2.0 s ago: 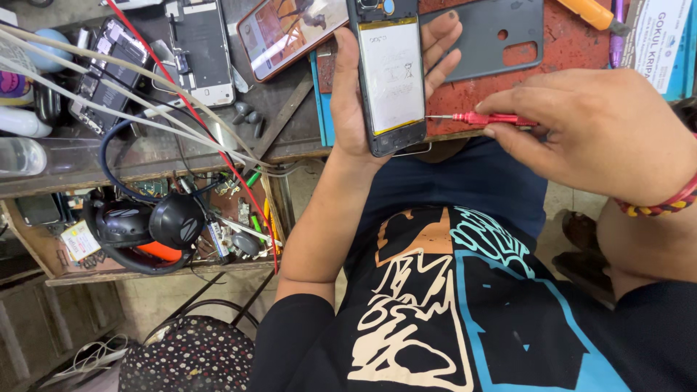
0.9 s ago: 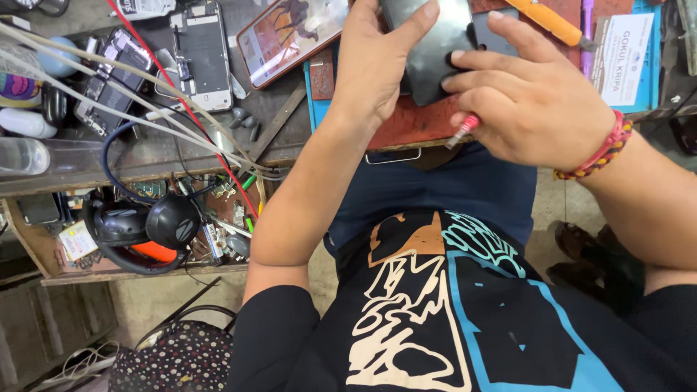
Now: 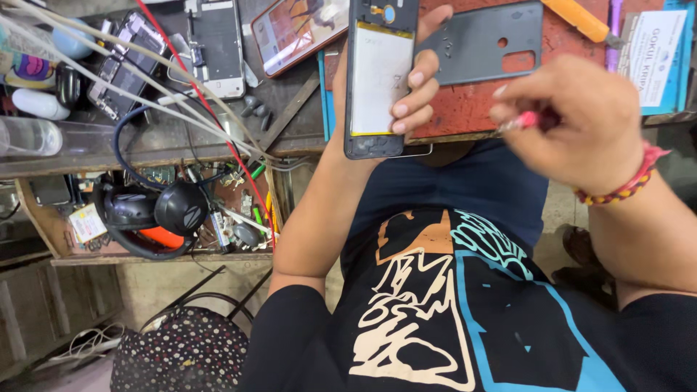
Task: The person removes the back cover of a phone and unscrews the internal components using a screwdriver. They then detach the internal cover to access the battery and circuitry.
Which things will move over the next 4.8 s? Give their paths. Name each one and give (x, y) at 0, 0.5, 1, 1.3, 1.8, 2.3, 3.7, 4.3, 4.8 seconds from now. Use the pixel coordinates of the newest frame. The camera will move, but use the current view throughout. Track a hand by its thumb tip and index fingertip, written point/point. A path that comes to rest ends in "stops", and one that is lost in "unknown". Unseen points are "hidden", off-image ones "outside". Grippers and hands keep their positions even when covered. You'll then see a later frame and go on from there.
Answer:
opened smartphone with exposed battery: (381, 72) (385, 79) (392, 75) (401, 89) (406, 128) (416, 101) (466, 131) (472, 143) (474, 163)
red precision screwdriver: (525, 121) (429, 177) (570, 4) outside (574, 30) stops
black plastic inner phone frame: (381, 72) (385, 79) (392, 75) (401, 89) (406, 128) (416, 101) hidden hidden hidden
left hand: (357, 26)/(444, 15) (358, 30)/(444, 10) (338, 39)/(419, 12) (357, 34)/(452, 41) (388, 74)/(447, 85) (389, 100)/(415, 71) (463, 123)/(476, 101) (474, 139)/(485, 114) (469, 162)/(491, 127)
right hand: (494, 109)/(505, 95) (413, 181)/(417, 156) (580, 42)/(578, 23) (606, 30)/(612, 7) (554, 59)/(574, 56) (475, 153)/(464, 114) (482, 216)/(525, 221) (476, 195)/(536, 185) (520, 119)/(589, 103)

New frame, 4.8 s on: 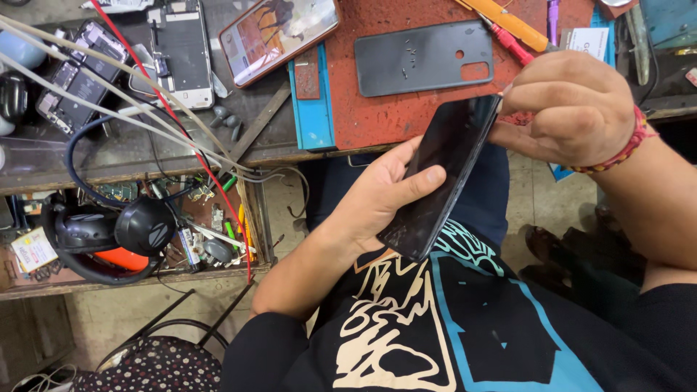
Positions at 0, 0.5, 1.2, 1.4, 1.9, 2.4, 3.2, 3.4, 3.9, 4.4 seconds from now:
opened smartphone with exposed battery: (443, 174) (427, 215) (428, 226) (428, 229) (421, 220) (407, 229) (412, 232) (412, 239) (416, 238) (410, 244)
black plastic inner phone frame: hidden hidden (430, 226) (430, 229) (421, 220) (407, 229) (412, 232) (412, 239) (416, 240) (410, 244)
left hand: (439, 173)/(457, 140) (448, 187)/(467, 206) (439, 183)/(472, 211) (432, 188)/(467, 211) (401, 168)/(458, 199) (372, 183)/(447, 175) (360, 205)/(427, 184) (370, 240)/(430, 202) (379, 259)/(437, 210) (368, 215)/(428, 189)
right hand: (481, 133)/(539, 119) (472, 194)/(491, 155) (467, 202)/(494, 163) (465, 207)/(495, 171) (463, 198)/(480, 165) (463, 195)/(479, 160) (440, 219)/(470, 183) (448, 238)/(482, 205) (454, 240)/(488, 210) (433, 202)/(423, 214)

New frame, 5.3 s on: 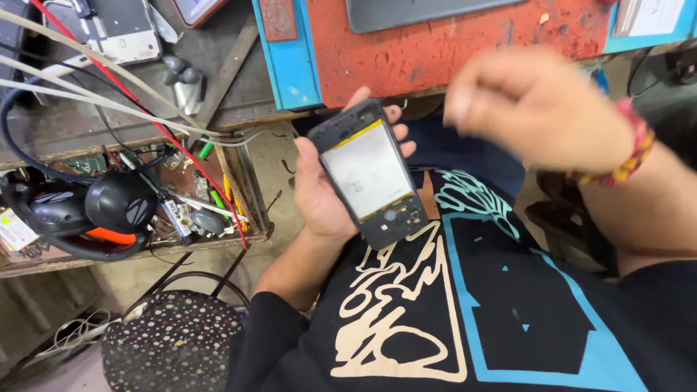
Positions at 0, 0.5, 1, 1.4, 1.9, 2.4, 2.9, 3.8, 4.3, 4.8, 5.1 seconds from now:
opened smartphone with exposed battery: (368, 174) (395, 178) (424, 215) (430, 243) (429, 228) (410, 194) (408, 196) (382, 158) (430, 213) (433, 220) (431, 227)
black plastic inner phone frame: (368, 174) (395, 178) (424, 217) (431, 246) (431, 236) (410, 194) (408, 196) (382, 158) (432, 213) (435, 220) (433, 227)
left hand: (293, 139)/(365, 99) (339, 146)/(403, 105) (425, 220)/(444, 178) (434, 234)/(457, 205) (428, 233)/(453, 192) (412, 198)/(423, 138) (408, 194)/(416, 139) (366, 163)/(342, 88) (436, 162)/(497, 185) (450, 175)/(491, 204) (461, 181)/(486, 221)
right hand: (460, 108)/(459, 116) (465, 17)/outside (466, 216)/(512, 180) (476, 247)/(530, 222) (474, 227)/(510, 191) (448, 200)/(480, 161) (460, 208)/(474, 185) (454, 199)/(457, 161) (498, 177)/(484, 143) (499, 196)/(512, 165) (513, 196)/(507, 179)

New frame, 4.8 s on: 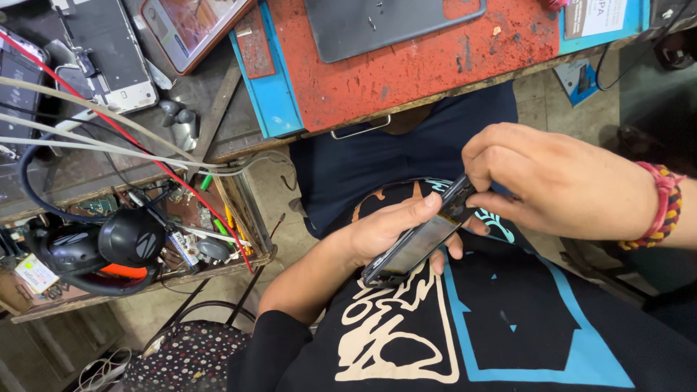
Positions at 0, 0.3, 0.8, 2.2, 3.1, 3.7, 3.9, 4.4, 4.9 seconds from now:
opened smartphone with exposed battery: (420, 236) (421, 243) (422, 233) (418, 183) stops
black plastic inner phone frame: (423, 236) (423, 243) (424, 233) (418, 176) (420, 178) (419, 184) (433, 198) (527, 190) (411, 38)
left hand: (432, 192)/(479, 216) (446, 196)/(477, 233) (436, 192)/(471, 227) (381, 150)/(447, 140) (380, 155)/(437, 163) (381, 153)/(439, 162) (380, 149)/(447, 149) (379, 151)/(459, 146) (373, 150)/(460, 143)
right hand: (480, 209)/(486, 180) (495, 208)/(485, 192) (476, 202)/(501, 165) (465, 139)/(484, 109) (442, 169)/(449, 113) (446, 171)/(448, 116) (454, 173)/(448, 114) (498, 149)/(466, 112) (490, 83)/(478, 52)

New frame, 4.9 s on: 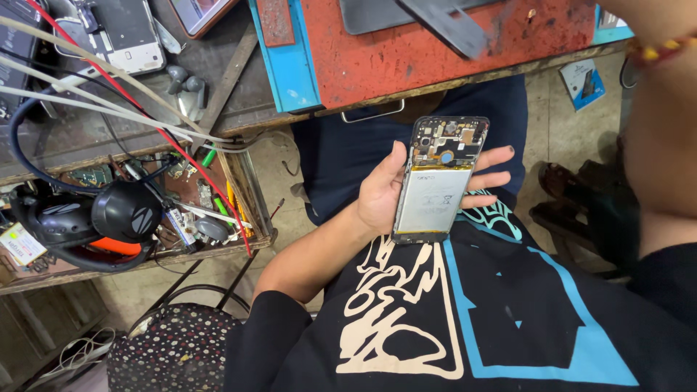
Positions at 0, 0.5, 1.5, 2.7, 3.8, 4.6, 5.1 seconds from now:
opened smartphone with exposed battery: (438, 181) (430, 177) (427, 172) (432, 181) (437, 192) (438, 178) (432, 174)
black plastic inner phone frame: (449, 22) (413, 21) stops
left hand: (396, 139)/(484, 137) (378, 135)/(473, 130) (379, 138)/(467, 140) (392, 163)/(465, 141) (419, 183)/(465, 158) (405, 160)/(464, 145) (399, 151)/(460, 158)

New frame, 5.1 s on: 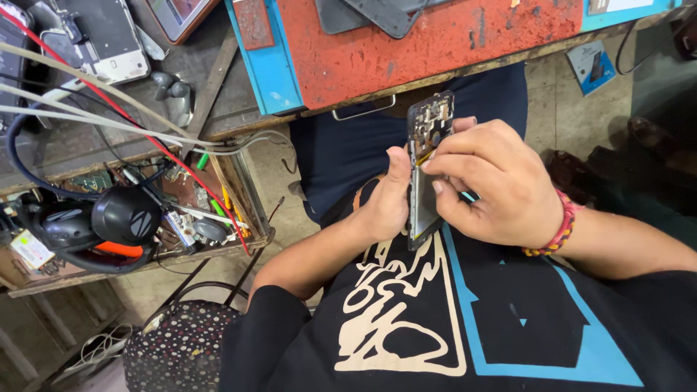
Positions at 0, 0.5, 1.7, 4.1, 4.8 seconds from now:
opened smartphone with exposed battery: (427, 172) (429, 172) (398, 130) (360, 125) (365, 131)
thin metal pry card: hidden hidden hidden outside (464, 100)
left hand: (391, 150)/(456, 154) (380, 149)/(462, 147) (339, 104)/(417, 82) (276, 117)/(360, 36) (286, 147)/(360, 56)
right hand: (441, 179)/(432, 162) (497, 139)/(506, 127) (445, 202)/(425, 189) outside (475, 133)/(498, 114)

